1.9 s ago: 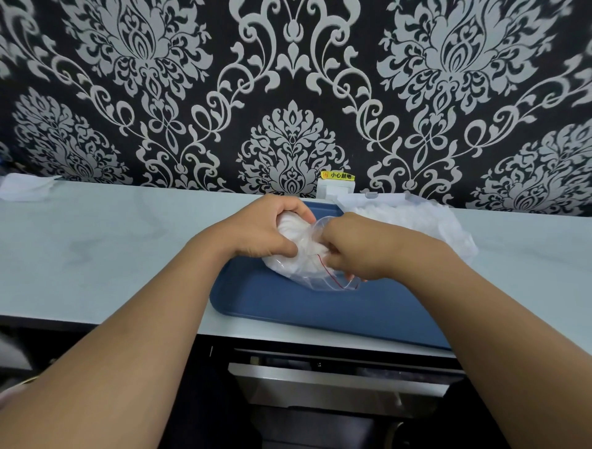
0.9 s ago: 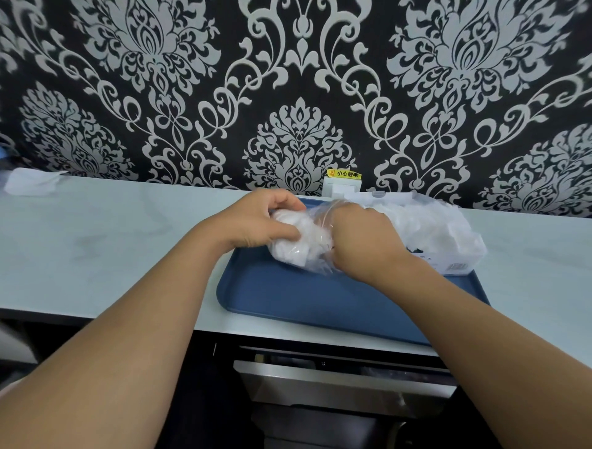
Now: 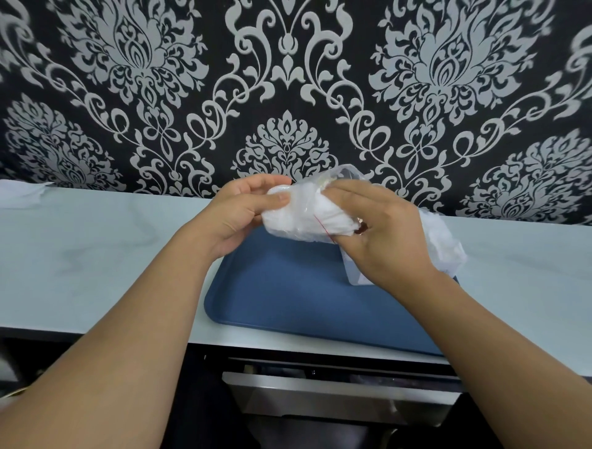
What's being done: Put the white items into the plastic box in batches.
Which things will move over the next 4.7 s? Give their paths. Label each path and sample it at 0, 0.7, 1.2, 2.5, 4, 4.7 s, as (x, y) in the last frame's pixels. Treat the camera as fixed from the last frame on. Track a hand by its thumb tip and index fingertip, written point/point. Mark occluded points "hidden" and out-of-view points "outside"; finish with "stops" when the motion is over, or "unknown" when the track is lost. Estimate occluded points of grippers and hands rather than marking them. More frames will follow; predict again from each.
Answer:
clear plastic zip bag: (310, 208) (293, 239) stops
stack of white cotton pads: (327, 209) (351, 219) (380, 210) (383, 216) (386, 216) (408, 226)
bundle of white cotton pads: (281, 213) (270, 239) stops
left hand: (290, 200)/(292, 184) (312, 184)/(311, 155) (368, 193)/(372, 194) (359, 211)/(382, 206) (379, 193)/(392, 191) (390, 188)/(423, 210)
right hand: (329, 218)/(324, 188) (350, 240)/(333, 204) (378, 234)/(378, 185) (387, 235)/(383, 214) (371, 241)/(391, 160) (384, 245)/(398, 182)

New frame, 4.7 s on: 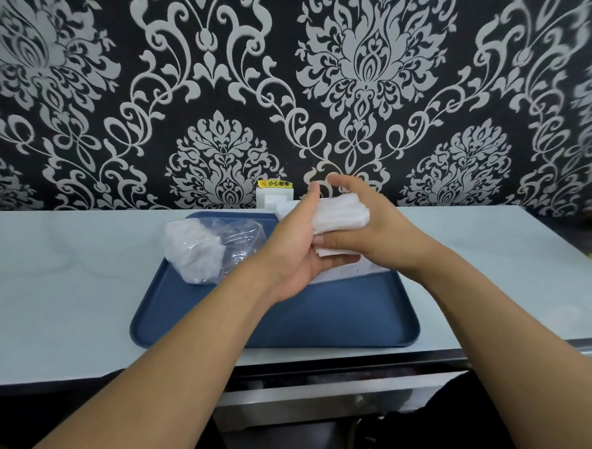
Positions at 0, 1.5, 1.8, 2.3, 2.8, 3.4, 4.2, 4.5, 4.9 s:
stack of white cotton pads: (339, 222) (336, 250) hidden hidden hidden hidden hidden hidden hidden
bundle of white cotton pads: (194, 250) (194, 250) (194, 250) (194, 250) (194, 250) (200, 250) (210, 263) (213, 257) (219, 258)
left hand: (318, 186)/(353, 205) (336, 267)/(327, 249) (335, 267)/(320, 252) (337, 269)/(321, 263) (327, 271)/(320, 271) (198, 224)/(180, 212) (193, 234)/(194, 250) (196, 222)/(202, 233) (202, 218)/(209, 228)
right hand: (314, 244)/(327, 179) (338, 251)/(358, 213) (320, 249)/(337, 210) (315, 254)/(338, 200) (343, 239)/(332, 256) (253, 252)/(238, 245) (232, 265)/(219, 245) (214, 280)/(211, 227) (217, 291)/(208, 240)

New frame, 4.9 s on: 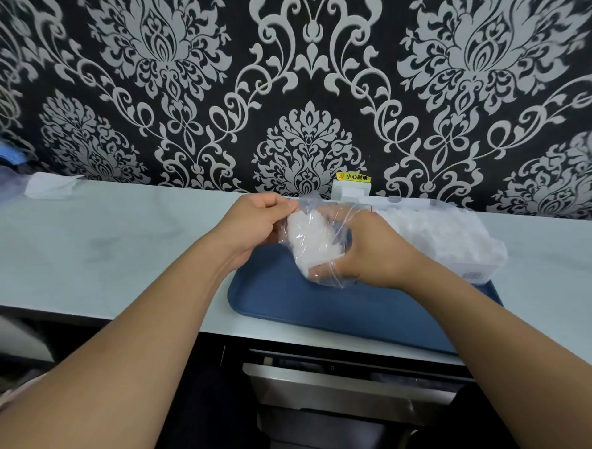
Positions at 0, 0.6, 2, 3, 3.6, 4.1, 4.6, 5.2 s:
clear plastic zip bag: (316, 241) (315, 208) (321, 233) stops
bundle of white cotton pads: (313, 243) (352, 200) (437, 199) (409, 227) (411, 242) (396, 230) (402, 229) hidden
left hand: (294, 203)/(300, 213) (273, 189)/(282, 201) (415, 162)/(413, 171) (376, 187)/(381, 188) (386, 248)/(389, 229) (388, 245)/(379, 244) (377, 232)/(387, 219) (370, 235)/(378, 216)
right hand: (309, 273)/(303, 224) (344, 238)/(351, 181) (410, 192)/(391, 187) (387, 205)/(397, 224) (391, 235)/(426, 206) (385, 233)/(420, 202) (382, 251)/(407, 217) (371, 232)/(369, 205)

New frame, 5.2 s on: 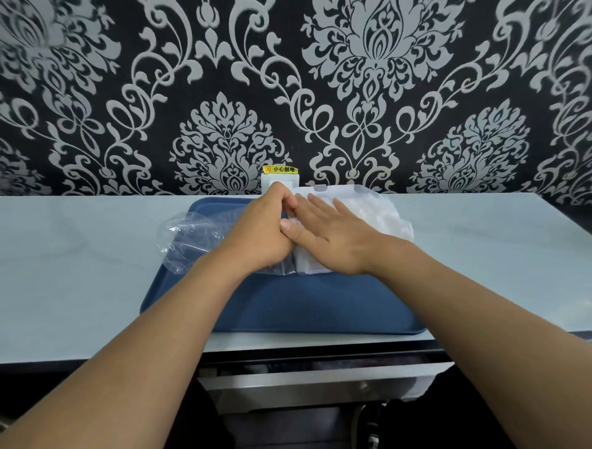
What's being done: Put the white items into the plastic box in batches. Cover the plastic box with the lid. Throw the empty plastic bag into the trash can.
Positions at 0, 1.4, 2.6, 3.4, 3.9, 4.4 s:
clear plastic zip bag: (204, 239) (204, 239) (204, 239) (204, 239) (149, 249) outside
plastic box lid: (331, 189) hidden (342, 188) (322, 216) (327, 219) hidden
left hand: (290, 227)/(295, 207) (321, 216)/(317, 188) (254, 151)/(292, 193) (315, 214)/(309, 190) (151, 223)/(119, 201) outside
right hand: (284, 225)/(288, 197) (321, 211)/(322, 189) (410, 182)/(384, 177) (331, 212)/(330, 199) (176, 244)/(192, 245) outside

